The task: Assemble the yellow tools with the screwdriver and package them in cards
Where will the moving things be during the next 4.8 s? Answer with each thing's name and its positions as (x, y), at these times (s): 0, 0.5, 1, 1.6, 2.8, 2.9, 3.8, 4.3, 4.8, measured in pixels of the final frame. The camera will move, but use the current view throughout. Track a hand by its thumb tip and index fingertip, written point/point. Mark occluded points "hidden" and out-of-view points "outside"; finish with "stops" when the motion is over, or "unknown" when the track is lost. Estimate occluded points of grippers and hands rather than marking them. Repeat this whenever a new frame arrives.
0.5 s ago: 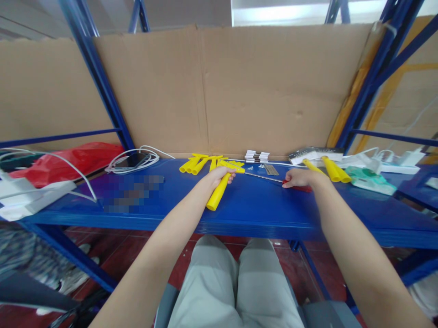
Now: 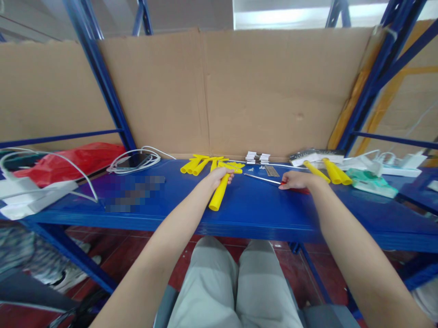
red-handled screwdriver: (274, 181) (273, 171) (271, 175) (270, 176) (268, 177) (268, 177) (263, 178) (260, 175) (259, 176)
left hand: (237, 171)/(235, 169) (232, 173)/(233, 172) (231, 173)/(231, 172) (234, 174)/(233, 172) (232, 176)/(233, 177) (231, 177)/(232, 179) (227, 176)/(228, 179) (224, 176)/(226, 179) (223, 175)/(224, 178)
right hand: (279, 187)/(284, 187) (279, 176)/(281, 176) (278, 179)/(279, 178) (277, 180)/(278, 179) (274, 182)/(277, 181) (272, 183)/(277, 180) (266, 185)/(273, 185) (268, 179)/(272, 180) (267, 179)/(269, 178)

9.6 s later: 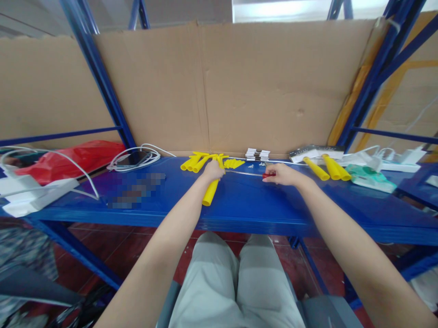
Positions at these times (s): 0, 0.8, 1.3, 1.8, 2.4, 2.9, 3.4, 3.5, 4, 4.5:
left hand: (221, 173)/(222, 173) (220, 172)/(222, 173) (221, 172)/(222, 173) (220, 173)/(222, 175) (221, 172)/(223, 173) (220, 172)/(223, 173) (222, 172)/(224, 174) (222, 172)/(224, 174) (224, 164)/(224, 170) (224, 163)/(224, 169)

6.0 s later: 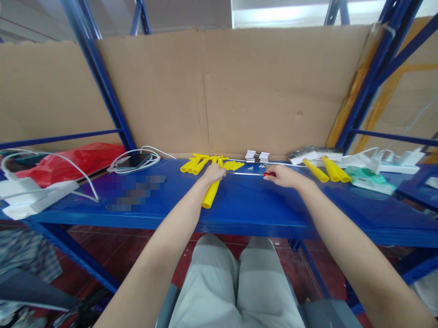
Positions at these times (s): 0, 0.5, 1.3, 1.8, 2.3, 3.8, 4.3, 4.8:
yellow T-shaped scraper tool: (214, 187) (214, 187) (215, 187) (215, 188) (215, 187) hidden (223, 185) (224, 187)
red-handled screwdriver: (257, 174) (257, 177) (259, 178) (265, 176) (266, 176) (266, 173) (266, 173) (270, 174)
right hand: (265, 176)/(267, 180) (262, 179)/(272, 184) (264, 181)/(269, 186) (271, 177)/(274, 182) (273, 178)/(273, 180) (275, 176)/(273, 174) (273, 173)/(269, 173) (257, 169)/(250, 169)

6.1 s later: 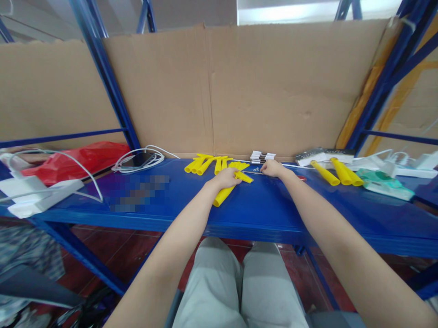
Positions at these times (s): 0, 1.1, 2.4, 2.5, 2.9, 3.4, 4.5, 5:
small silver screw: (261, 169) (259, 168) (251, 172) (251, 172) (250, 172) (266, 179) (260, 178) (253, 176)
left hand: (240, 180)/(241, 174) (240, 180)/(240, 172) (242, 178)/(244, 169) (243, 178)/(243, 170) (243, 179)/(243, 170) (241, 179)/(241, 173) (242, 182)/(245, 175) (245, 182)/(250, 176)
right hand: (262, 172)/(259, 172) (260, 170)/(258, 171) (246, 177)/(253, 178) (246, 176)/(254, 178) (247, 176)/(253, 178) (264, 184)/(267, 181) (259, 183)/(262, 182) (253, 181)/(255, 181)

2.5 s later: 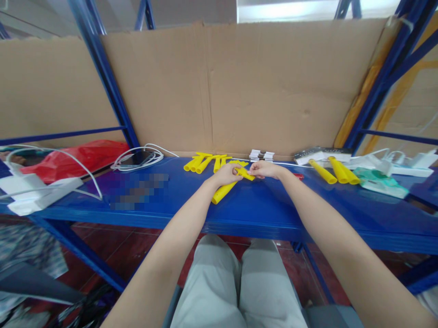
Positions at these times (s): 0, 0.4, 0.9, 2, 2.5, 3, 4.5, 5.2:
small silver screw: (249, 170) (249, 171) (264, 177) (258, 177) (251, 175) (251, 175) hidden hidden
left hand: (241, 177)/(242, 168) (241, 177)/(242, 168) (240, 178)/(240, 171) (241, 180)/(243, 174) (244, 180)/(248, 174) (244, 181)/(249, 174) (243, 180)/(244, 169) (234, 181)/(250, 174)
right hand: (245, 175)/(253, 177) (245, 174)/(251, 176) (262, 182)/(266, 180) (257, 182)/(261, 181) (251, 179)/(254, 179) (252, 180)/(253, 179) (252, 179)/(246, 171) (250, 178)/(245, 171)

